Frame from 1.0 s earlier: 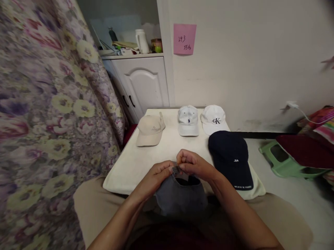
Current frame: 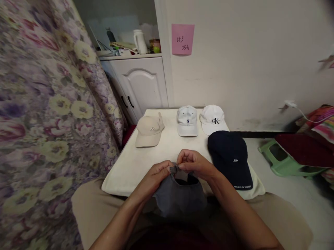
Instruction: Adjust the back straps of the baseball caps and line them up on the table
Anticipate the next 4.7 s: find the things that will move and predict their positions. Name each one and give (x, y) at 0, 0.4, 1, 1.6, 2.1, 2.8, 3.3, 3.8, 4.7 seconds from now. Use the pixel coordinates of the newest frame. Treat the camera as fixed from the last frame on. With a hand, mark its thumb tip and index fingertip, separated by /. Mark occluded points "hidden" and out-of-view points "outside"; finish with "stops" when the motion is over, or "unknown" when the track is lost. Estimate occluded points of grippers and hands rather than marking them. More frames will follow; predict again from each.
gray baseball cap: (180, 194) (179, 194) (179, 197) (180, 199) (181, 194) (180, 194) (177, 194) (178, 189) (179, 185)
left hand: (174, 167)/(172, 175) (175, 166)/(171, 175) (173, 166)/(169, 171) (173, 166)/(169, 176) (170, 166)/(166, 175) (161, 158)/(163, 173) (171, 166)/(165, 173) (171, 169)/(164, 175) (177, 164)/(166, 167)
right hand: (178, 169)/(180, 163) (177, 169)/(179, 164) (172, 174)/(172, 166) (174, 174)/(171, 168) (176, 171)/(175, 164) (176, 172)/(175, 165) (176, 173)/(175, 164) (179, 162)/(176, 159) (177, 169)/(174, 158)

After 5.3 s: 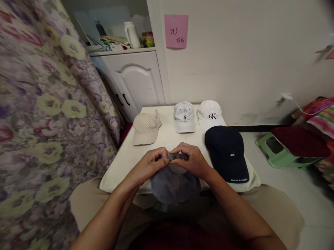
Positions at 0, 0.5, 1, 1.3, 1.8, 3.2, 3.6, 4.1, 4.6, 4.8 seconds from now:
left hand: (172, 159)/(162, 164) (172, 160)/(165, 165) (174, 162)/(167, 167) (174, 161)/(168, 165) (173, 161)/(168, 157) (174, 155)/(175, 152) (175, 157)/(174, 153) (173, 154)/(168, 160) stops
right hand: (170, 163)/(170, 156) (172, 165)/(170, 157) (175, 159)/(173, 157) (176, 157)/(173, 155) (183, 147)/(176, 150) (178, 155)/(179, 156) (175, 155)/(177, 158) (176, 153)/(178, 156) (178, 157)/(178, 157) (178, 156)/(178, 156)

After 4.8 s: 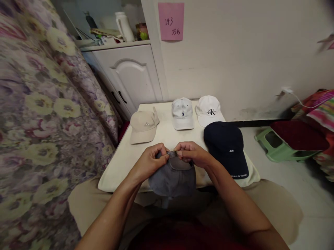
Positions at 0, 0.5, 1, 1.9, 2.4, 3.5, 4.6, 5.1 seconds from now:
gray baseball cap: (172, 176) (173, 175) (174, 176) (174, 177) (174, 178) (173, 182) (174, 184) (173, 185)
left hand: (172, 155)/(164, 159) (171, 154)/(165, 157) (173, 154)/(165, 158) (166, 154)/(169, 155) (174, 156)/(171, 157) (174, 160)/(171, 160) stops

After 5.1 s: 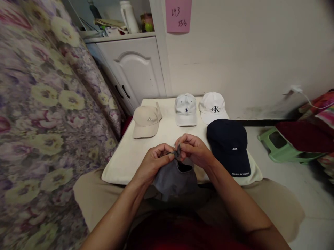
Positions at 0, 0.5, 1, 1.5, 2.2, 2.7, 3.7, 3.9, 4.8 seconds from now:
gray baseball cap: (175, 178) (176, 179) (175, 179) (175, 178) (178, 179) (170, 172) (168, 172) (168, 172) (167, 175)
left hand: (177, 156)/(174, 156) (176, 159)/(174, 159) (174, 158)/(172, 159) (173, 156)/(174, 156) (170, 171)/(175, 153) (168, 159)/(172, 151) (170, 158)/(169, 152) (170, 158)/(171, 151) (171, 161)/(172, 153)
right hand: (180, 146)/(180, 147) (181, 149)/(181, 150) (177, 149)/(177, 151) (175, 150)/(179, 154) (174, 148)/(178, 153) (172, 146)/(177, 152) (172, 148)/(175, 149) (171, 149)/(174, 151) (171, 152)/(174, 156)

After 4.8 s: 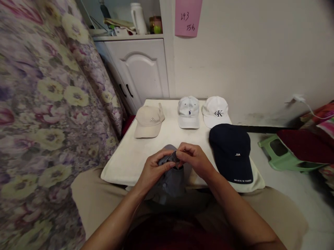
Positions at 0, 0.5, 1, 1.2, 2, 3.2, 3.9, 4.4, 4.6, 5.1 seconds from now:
right hand: (176, 154)/(178, 158) (175, 157)/(178, 159) (175, 158)/(180, 159) (176, 156)/(181, 158) (178, 152)/(181, 153) (180, 160)/(182, 156) (179, 157)/(181, 155) (176, 157)/(178, 156) stops

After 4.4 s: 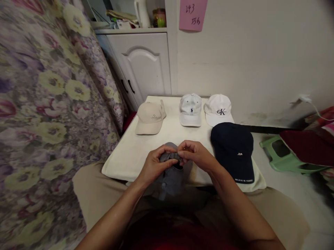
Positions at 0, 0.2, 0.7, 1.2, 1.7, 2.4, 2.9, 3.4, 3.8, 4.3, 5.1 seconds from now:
left hand: (178, 160)/(176, 154) (178, 160)/(176, 154) (179, 160)/(177, 153) (175, 154)/(171, 149) (172, 153)/(171, 150) (172, 153)/(171, 158) (174, 152)/(172, 158) (174, 155)/(169, 162) (172, 155)/(168, 161) (167, 146)/(172, 158) (173, 158)/(171, 164)
right hand: (177, 154)/(179, 154) (177, 153)/(179, 153) (178, 153)/(179, 152) (174, 163)/(175, 153) (175, 157)/(177, 151) (176, 158)/(178, 152) (175, 160)/(176, 155) (176, 161)/(177, 154) (176, 161)/(178, 155) stops

